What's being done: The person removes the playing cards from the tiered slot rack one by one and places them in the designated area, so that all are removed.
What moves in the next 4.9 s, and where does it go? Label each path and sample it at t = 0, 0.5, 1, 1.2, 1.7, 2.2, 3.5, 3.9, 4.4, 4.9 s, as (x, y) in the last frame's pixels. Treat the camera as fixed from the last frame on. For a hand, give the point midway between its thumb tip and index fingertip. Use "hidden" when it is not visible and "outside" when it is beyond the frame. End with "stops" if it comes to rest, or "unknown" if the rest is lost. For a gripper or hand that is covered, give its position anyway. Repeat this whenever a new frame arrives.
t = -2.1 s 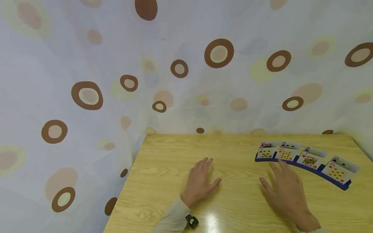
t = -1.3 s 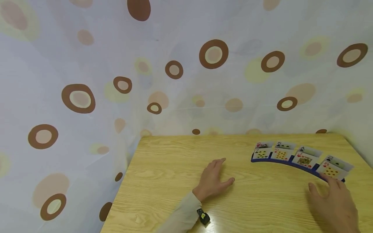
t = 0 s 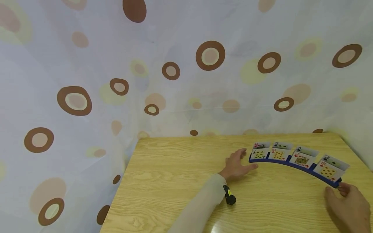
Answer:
blue curved card rack: (293, 165) (293, 165) (293, 165) (293, 165) (293, 166) (292, 167) (273, 172) (267, 172) (260, 172) (254, 173)
eight of diamonds card: (328, 172) (328, 172) (328, 172) (328, 172) (328, 172) (328, 175) (306, 177) (300, 178) (292, 176) (285, 176)
jack of hearts card: (301, 161) (301, 161) (301, 161) (301, 161) (301, 161) (301, 164) (281, 168) (275, 168) (268, 168) (261, 169)
ten of diamonds card: (279, 155) (279, 155) (279, 155) (279, 155) (279, 155) (277, 158) (258, 164) (253, 164) (247, 165) (240, 167)
left hand: (253, 154) (257, 156) (259, 156) (257, 156) (256, 157) (255, 158) (239, 165) (234, 166) (228, 168) (222, 170)
right hand: (336, 186) (338, 187) (336, 186) (335, 186) (337, 187) (336, 185) (315, 184) (309, 183) (301, 182) (294, 180)

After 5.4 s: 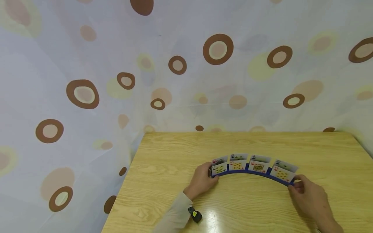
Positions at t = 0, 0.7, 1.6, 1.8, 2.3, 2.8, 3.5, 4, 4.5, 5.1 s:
blue curved card rack: (251, 172) (241, 172) (232, 174) stops
eight of diamonds card: (282, 175) (270, 174) (260, 175) (260, 175) (260, 175) (260, 175) (258, 176) (243, 194) (242, 200) (241, 200)
jack of hearts card: (258, 168) (247, 168) (239, 169) stops
ten of diamonds card: (237, 166) (227, 167) (218, 169) stops
left hand: (221, 170) (212, 171) (204, 175) stops
right hand: (291, 179) (280, 178) (271, 180) (271, 180) (273, 180) (271, 180) (269, 179) (255, 195) (253, 201) (254, 202)

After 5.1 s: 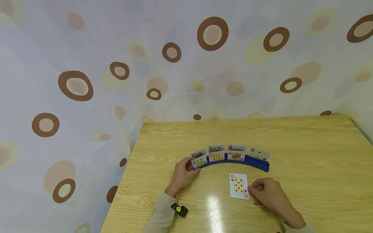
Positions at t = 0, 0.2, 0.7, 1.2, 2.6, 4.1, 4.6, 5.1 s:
jack of hearts card: (236, 156) (236, 156) (236, 156) (236, 156) (236, 157) (248, 178) (256, 183) (259, 187)
right hand: (251, 187) (251, 187) (248, 180) (247, 163) (246, 156) (259, 178) (267, 180) (270, 182)

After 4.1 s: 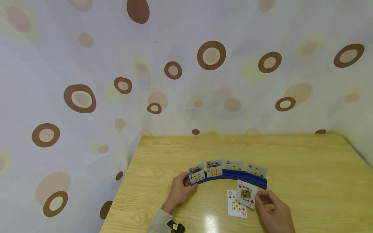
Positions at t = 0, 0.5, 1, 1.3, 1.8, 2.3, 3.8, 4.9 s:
jack of hearts card: (246, 194) (254, 199) (257, 203) (256, 203) (255, 204) (253, 204) (253, 198) (261, 197)
right hand: (257, 193) (265, 196) (268, 197) (266, 196) (265, 197) (264, 197) (265, 195) (243, 180)

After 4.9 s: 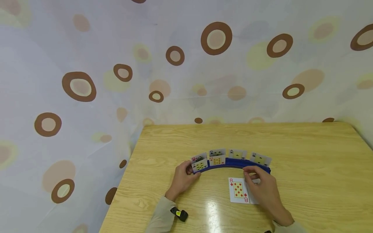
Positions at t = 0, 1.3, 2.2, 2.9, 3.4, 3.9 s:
ten of diamonds card: (217, 161) (217, 161) (218, 162) (226, 162) (243, 171) (261, 181)
right hand: (246, 170) (231, 159) (230, 159) (238, 161) (255, 168) (270, 177)

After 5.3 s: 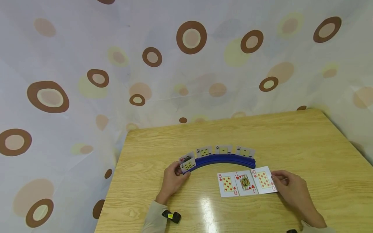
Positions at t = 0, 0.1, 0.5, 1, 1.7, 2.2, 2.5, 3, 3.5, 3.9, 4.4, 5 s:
right hand: (272, 173) (272, 173) (272, 174) (271, 173) (256, 171) (239, 172) (231, 172) (226, 166) (210, 159) (203, 159) (199, 160) (197, 162)

